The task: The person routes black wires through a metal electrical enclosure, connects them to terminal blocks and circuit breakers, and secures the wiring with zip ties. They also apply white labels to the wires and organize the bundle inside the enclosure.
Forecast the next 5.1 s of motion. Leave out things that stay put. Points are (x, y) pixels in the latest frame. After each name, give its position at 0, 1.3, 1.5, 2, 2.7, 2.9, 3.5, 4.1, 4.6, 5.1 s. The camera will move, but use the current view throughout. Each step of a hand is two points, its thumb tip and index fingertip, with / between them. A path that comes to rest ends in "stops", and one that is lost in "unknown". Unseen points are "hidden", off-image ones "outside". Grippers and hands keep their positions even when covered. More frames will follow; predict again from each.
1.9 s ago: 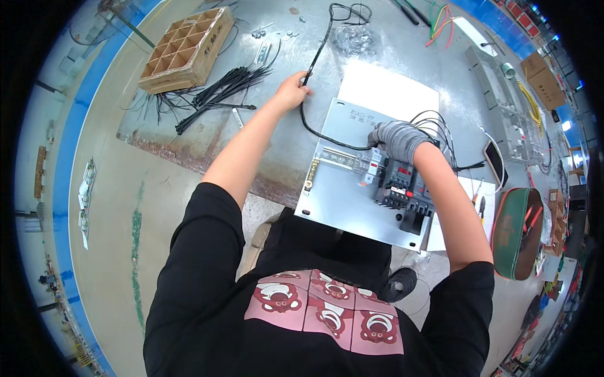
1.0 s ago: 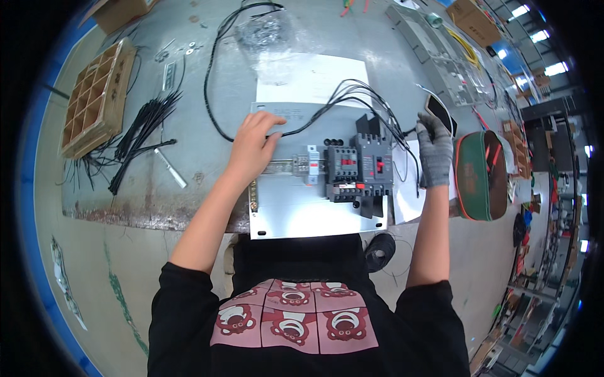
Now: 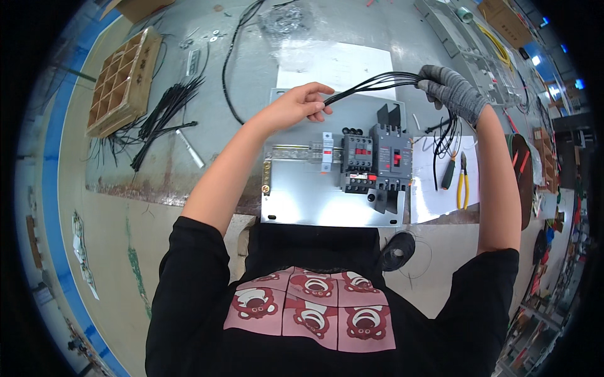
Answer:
black wire harness: (321, 104) (260, 108) (255, 113) (255, 116) (266, 118) (250, 124) (289, 122) (291, 117) stops
left hand: (324, 104)/(333, 98) (255, 111)/(262, 105) (247, 117)/(253, 112) (360, 168)/(368, 159) (315, 132)/(328, 123) (369, 128)/(368, 126) (371, 130)/(365, 130) (367, 129)/(363, 127) (359, 121)/(360, 122) (351, 126)/(350, 127)
right hand: (418, 83)/(420, 85) (381, 132)/(381, 129) (382, 134)/(382, 135) (389, 121)/(383, 125) (380, 156)/(374, 137) (387, 157)/(380, 140) (382, 208)/(387, 195) (359, 217)/(357, 200) (368, 221)/(367, 200) (352, 216)/(369, 191)

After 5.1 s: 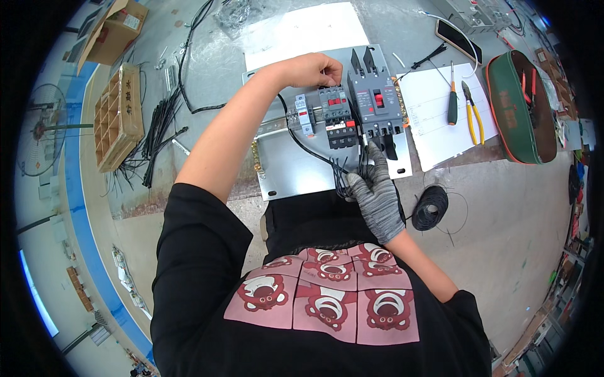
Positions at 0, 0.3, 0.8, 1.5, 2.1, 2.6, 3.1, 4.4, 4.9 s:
black wire harness: (269, 92) (269, 94) (274, 95) (275, 100) (275, 99) (277, 97) (276, 96) (274, 103) (277, 108)
left hand: (331, 84)/(331, 85) (332, 87)/(331, 86) (336, 90)/(336, 89) (341, 90)/(343, 89) (338, 92)/(341, 90) (338, 91)/(339, 89) (339, 93)/(338, 91) (279, 97)/(283, 92) (268, 115)/(270, 110)
right hand: (353, 175)/(367, 145) (362, 182)/(362, 146) (370, 147)/(365, 131) (370, 128)/(366, 130) (364, 142)/(361, 132) (358, 154)/(352, 141) (369, 162)/(360, 152) (349, 82)/(347, 82) (351, 82)/(348, 81)

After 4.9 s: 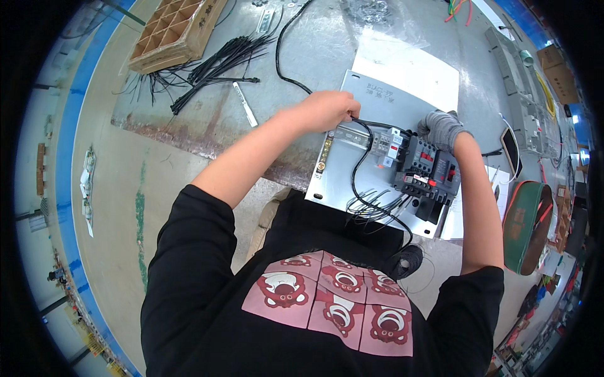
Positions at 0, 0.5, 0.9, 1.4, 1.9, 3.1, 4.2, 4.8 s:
black wire harness: (355, 119) (344, 117) (329, 110) (333, 112) (333, 114) (340, 114) (351, 120) (352, 124)
left hand: (347, 121)/(351, 117) (338, 118)/(338, 114) (295, 88)/(289, 87) (355, 84)/(353, 63) (343, 81)/(338, 84) (335, 110)/(335, 102) (337, 119)/(340, 116) (338, 118)/(340, 114)
right hand: (426, 137)/(423, 135) (420, 117)/(417, 110) (343, 114)/(345, 109) (344, 118)/(339, 109) (345, 117)/(341, 110) (350, 113)/(351, 108) (348, 88)/(351, 84) (373, 125)/(365, 121)

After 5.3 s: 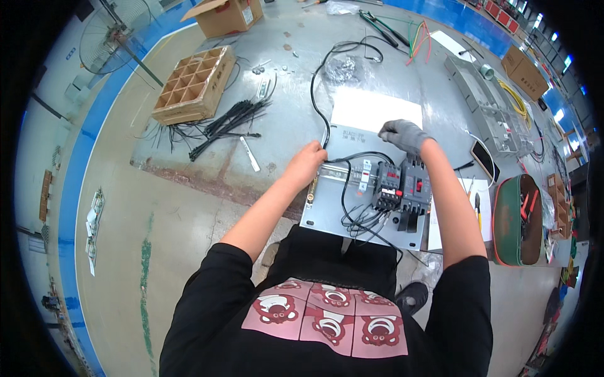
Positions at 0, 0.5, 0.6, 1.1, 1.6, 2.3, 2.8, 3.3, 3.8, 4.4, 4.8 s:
cardboard divider box: (193, 86) (193, 86) (193, 86) (193, 86) (193, 86) (189, 88) (202, 99) (206, 105) (206, 105) (205, 114) (214, 135)
bundle of black zip ties: (227, 123) (227, 123) (227, 123) (227, 123) (227, 123) (227, 123) (227, 123) (227, 166) (271, 128) (303, 102) (308, 95)
white marker pen: (250, 154) (250, 154) (250, 154) (250, 154) (250, 154) (250, 154) (250, 154) (250, 154) (257, 172) (293, 145) (296, 127)
left hand: (321, 161)/(323, 158) (316, 157)/(314, 156) (314, 155)/(310, 156) (311, 154)/(307, 155) (320, 157)/(316, 156) (207, 102)/(202, 96) (209, 132)/(203, 125) (214, 173)/(213, 150) (269, 128)/(259, 115) (217, 146)/(211, 136) (200, 115)/(199, 108)
right hand: (382, 135)/(382, 134) (489, 213)/(489, 207) (517, 236)/(517, 232) (505, 248)/(513, 243) (512, 248)/(518, 250) (521, 219)/(525, 211) (467, 144)/(466, 135) (380, 142)/(377, 138) (279, 194)/(269, 179) (292, 122)/(279, 113) (300, 112)/(289, 105)

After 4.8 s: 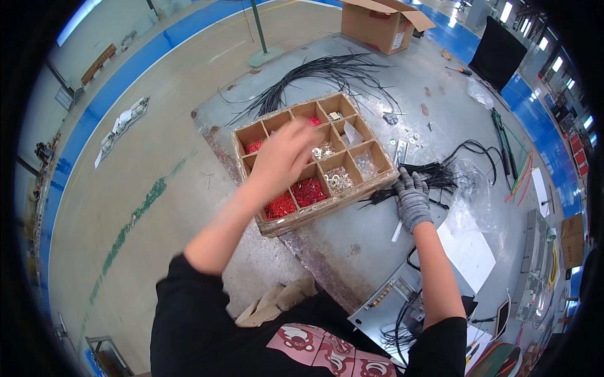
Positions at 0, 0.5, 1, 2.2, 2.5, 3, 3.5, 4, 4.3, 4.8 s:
small white adhesive tie mount: hidden hidden (417, 261) (385, 343) (384, 341) (378, 340) (383, 343) (385, 341) stops
left hand: (315, 150)/(319, 140) (338, 114)/(340, 115) (414, 257)/(418, 246) (379, 349)/(389, 339) (379, 346)/(387, 337) (373, 347)/(381, 336) (378, 351)/(387, 340) (381, 349)/(388, 337) stops
right hand: (401, 194)/(395, 178) (446, 256)/(449, 233) (422, 288)/(422, 274) (384, 349)/(383, 349) (385, 346)/(381, 346) (379, 346)/(378, 343) (385, 350)/(384, 345) stops

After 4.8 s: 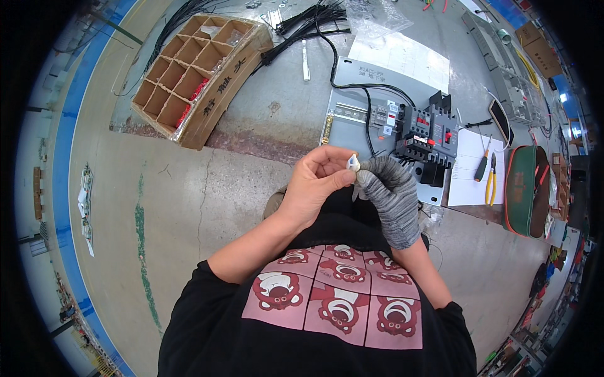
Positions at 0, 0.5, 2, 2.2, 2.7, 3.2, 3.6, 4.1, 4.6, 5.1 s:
black wire harness: (347, 86) (347, 86) (352, 63) (349, 65) (350, 69) stops
small white adhesive tie mount: (353, 163) (364, 170) (336, 96) (337, 96) (337, 100) stops
left hand: (354, 173)/(355, 156) (356, 178)/(361, 159) (331, 103)/(334, 93) (334, 104)/(336, 94) (333, 107)/(336, 97) stops
right hand: (361, 173)/(359, 170) (380, 174)/(382, 175) (359, 79)/(354, 70) (358, 83)/(353, 75) (357, 86)/(354, 78) (356, 87)/(354, 80) (357, 88)/(355, 81) stops

